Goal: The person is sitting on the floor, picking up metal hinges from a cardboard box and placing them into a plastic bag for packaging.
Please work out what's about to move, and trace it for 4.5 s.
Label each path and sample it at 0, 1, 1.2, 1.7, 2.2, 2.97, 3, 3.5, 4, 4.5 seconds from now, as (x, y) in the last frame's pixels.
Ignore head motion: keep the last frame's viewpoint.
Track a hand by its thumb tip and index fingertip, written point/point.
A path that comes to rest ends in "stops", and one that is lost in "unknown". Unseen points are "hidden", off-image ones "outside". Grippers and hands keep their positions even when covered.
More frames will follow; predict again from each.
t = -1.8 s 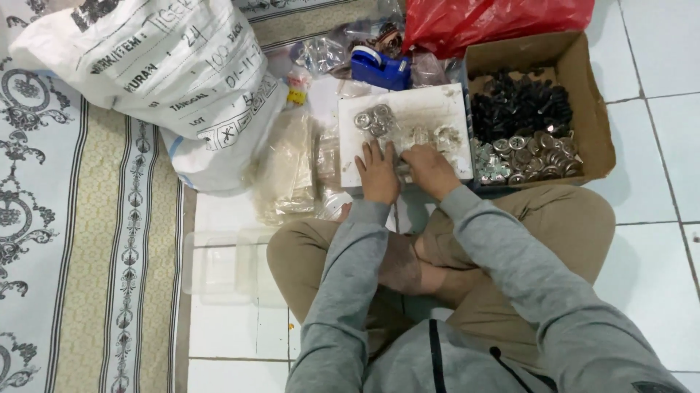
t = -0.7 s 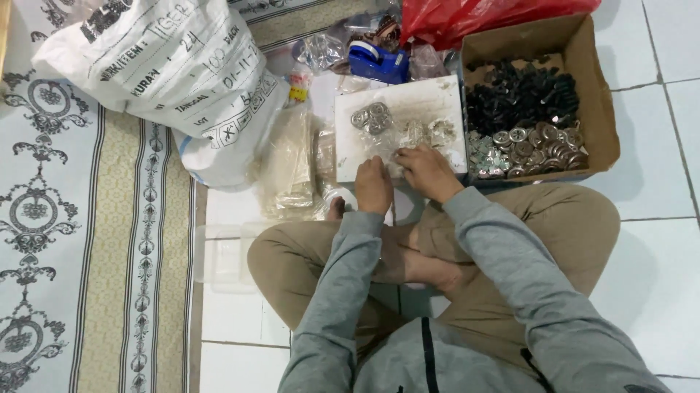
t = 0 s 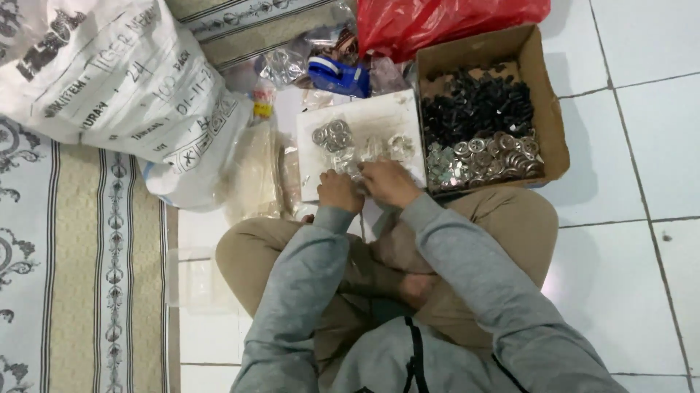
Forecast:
left hand: (357, 194)/(346, 186) (352, 180)/(355, 179) (352, 182)/(346, 179) (360, 193)/(354, 182) (346, 170)/(349, 170) (382, 175)/(365, 155) (385, 175)/(365, 155) (393, 178)/(368, 154) stops
right hand: (364, 177)/(364, 179) (371, 171)/(378, 177) (370, 171)/(372, 168) (376, 185)/(369, 167) (367, 157)/(372, 158) (375, 121)/(379, 113) (378, 113)/(381, 105) (355, 65)/(353, 57) (358, 63)/(354, 50) (368, 68)/(373, 44)

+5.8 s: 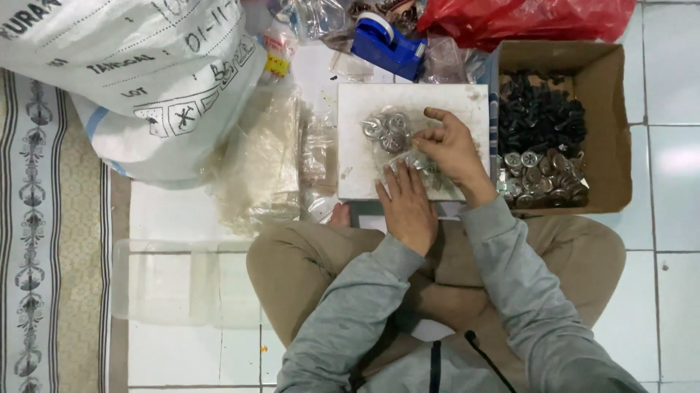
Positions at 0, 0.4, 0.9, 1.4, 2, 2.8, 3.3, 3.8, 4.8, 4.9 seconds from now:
clear bag filled with round metal parts: (392, 138) (398, 137) (399, 137) (401, 138) (398, 139) (424, 168) (426, 171) (427, 173) (382, 171) (332, 191)
left hand: (432, 206)/(410, 167) (432, 208)/(420, 166) (423, 199)/(418, 165) (422, 199)/(419, 167) (419, 191)/(412, 167) (399, 150)/(405, 154) (373, 140)/(391, 146) (402, 155)/(403, 152) (370, 161)/(358, 149) (324, 175)/(321, 165)
right hand: (415, 144)/(428, 111) (414, 154)/(424, 131) (415, 151)/(425, 128) (409, 154)/(428, 125) (408, 150)/(435, 116) (421, 180)/(425, 144) (427, 161)/(434, 154) (436, 143)/(439, 157) (401, 139)/(402, 139) (359, 152)/(357, 150)

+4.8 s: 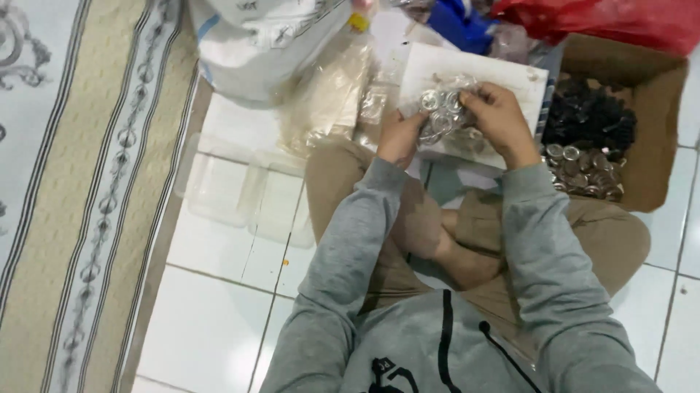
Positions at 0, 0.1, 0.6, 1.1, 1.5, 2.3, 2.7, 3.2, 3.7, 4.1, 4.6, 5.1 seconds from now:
clear bag filled with round metal parts: (442, 112) (400, 111) (270, 189) (276, 200) (275, 196) (349, 200) hidden hidden hidden hidden hidden hidden
handful of round silver metal parts: hidden hidden hidden hidden hidden hidden hidden (612, 181) (616, 180) (597, 168) (482, 121) (472, 118)
left hand: (429, 114)/(418, 106) (388, 113)/(386, 108) (267, 192)/(259, 194) (284, 202)/(273, 207) (280, 204)/(276, 198) (480, 147)/(487, 129) (588, 187)/(593, 173) (610, 194)/(612, 186) (614, 196)/(614, 186) (594, 170)/(599, 161) (478, 123)/(476, 105) (463, 141)/(473, 116)
right hand: (463, 94)/(463, 96) (426, 93)/(424, 92) (282, 168)/(277, 156) (283, 174)/(283, 177) (291, 191)/(296, 194) (597, 167)/(605, 155) (641, 193)/(646, 195) (632, 197)/(623, 196) (630, 197)/(626, 183) (618, 171)/(620, 162) (494, 132)/(500, 112) (487, 144)/(485, 124)

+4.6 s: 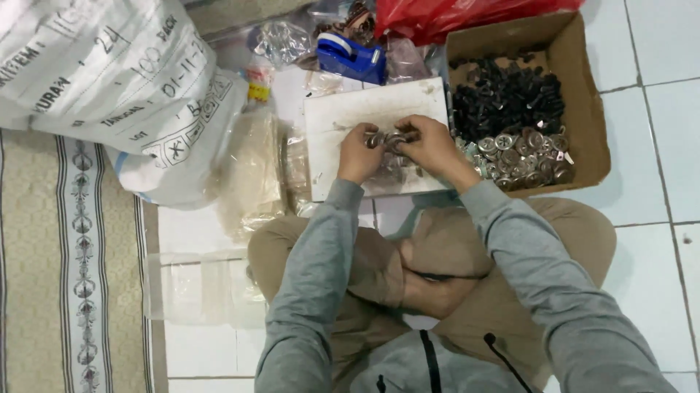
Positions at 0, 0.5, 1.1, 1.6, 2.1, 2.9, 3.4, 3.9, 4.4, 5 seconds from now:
handful of round silver metal parts: (388, 139) (376, 142) (376, 143) (374, 142) (377, 144) (385, 145) stops
handful of round silver metal parts: hidden hidden hidden hidden hidden (541, 147) (531, 150) (533, 150) (546, 142) (394, 143)
left hand: (380, 146)/(373, 129) (372, 170)/(372, 143) (383, 175)/(372, 144) (379, 173)/(366, 140) (378, 171)/(363, 139) (520, 161)/(519, 151) (534, 163)/(529, 154) (536, 160)/(534, 150) (546, 146)/(548, 140) (380, 159)/(374, 145)
right hand: (399, 149)/(396, 128) (394, 164)/(385, 146) (391, 157)/(379, 140) (391, 157)/(381, 136) (395, 160)/(383, 134) (554, 161)/(560, 134) (548, 161)/(547, 137) (547, 156)/(549, 140) (548, 151)/(555, 142) (401, 156)/(397, 141)

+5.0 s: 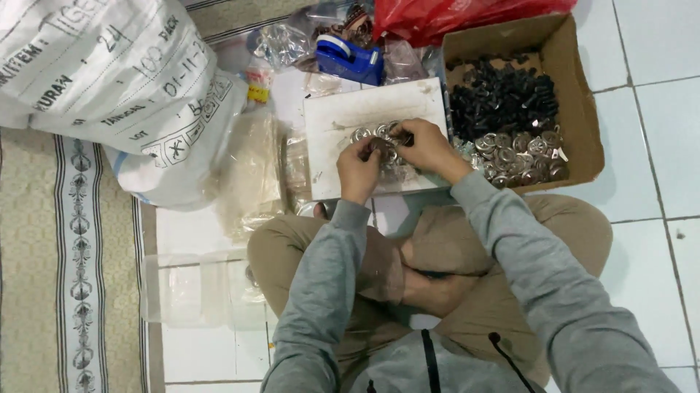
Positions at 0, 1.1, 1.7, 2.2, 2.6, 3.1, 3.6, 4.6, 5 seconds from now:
handful of round silver metal parts: (392, 139) (395, 114) (395, 114) (395, 114) (395, 114) (395, 114) (383, 123) (389, 120) (389, 120)
few round silver metal parts: hidden hidden hidden hidden (527, 114) (408, 128) (386, 138) hidden hidden
empty clear plastic bag: hidden hidden hidden hidden hidden hidden hidden (244, 174) (287, 175)
left hand: (377, 152)/(372, 139) (374, 144)/(353, 125) (460, 122)/(458, 104) (490, 144)/(488, 137) (502, 124)/(502, 123) (377, 129)/(374, 128) (374, 132)/(366, 108) (235, 185)/(236, 183) (267, 160)/(267, 141)
right hand: (399, 150)/(395, 135) (429, 123)/(425, 111) (521, 149)/(527, 132) (524, 127)/(521, 135) (538, 112)/(534, 113) (410, 128)/(408, 117) (389, 148)/(389, 117) (397, 144)/(410, 115) (403, 152)/(417, 114)

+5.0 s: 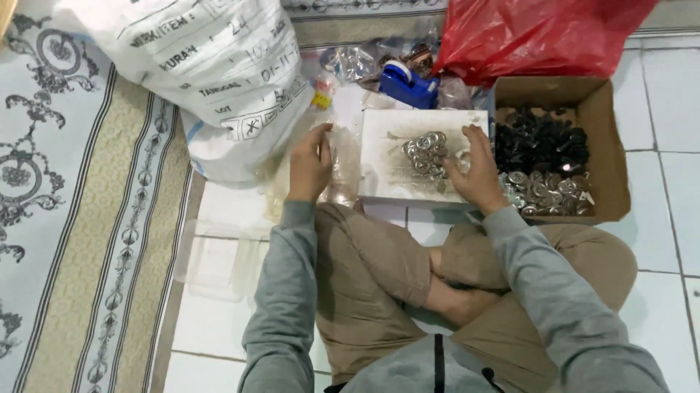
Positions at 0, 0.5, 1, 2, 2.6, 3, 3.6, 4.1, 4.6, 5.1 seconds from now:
empty clear plastic bag: (340, 158) (416, 160) (430, 157) (408, 158) (401, 163) (399, 166) (408, 167) (412, 169) (401, 169) (430, 190)
left hand: (326, 142)/(330, 125) (408, 139)/(413, 138) (385, 165)/(383, 166) (409, 184)/(382, 159) (411, 182)/(410, 183) (415, 193)/(404, 189) (396, 186)/(398, 184) (414, 200)/(406, 186) (394, 186)/(390, 182) (413, 181)/(422, 184)
right hand: (445, 159)/(464, 126) (436, 176)/(441, 155) (480, 149)/(478, 136) (426, 179)/(422, 168) (418, 190)/(425, 172) (428, 183)/(422, 176) (429, 178)/(424, 170) (423, 200)/(431, 164) (425, 187)/(420, 179) (441, 178)/(432, 168)

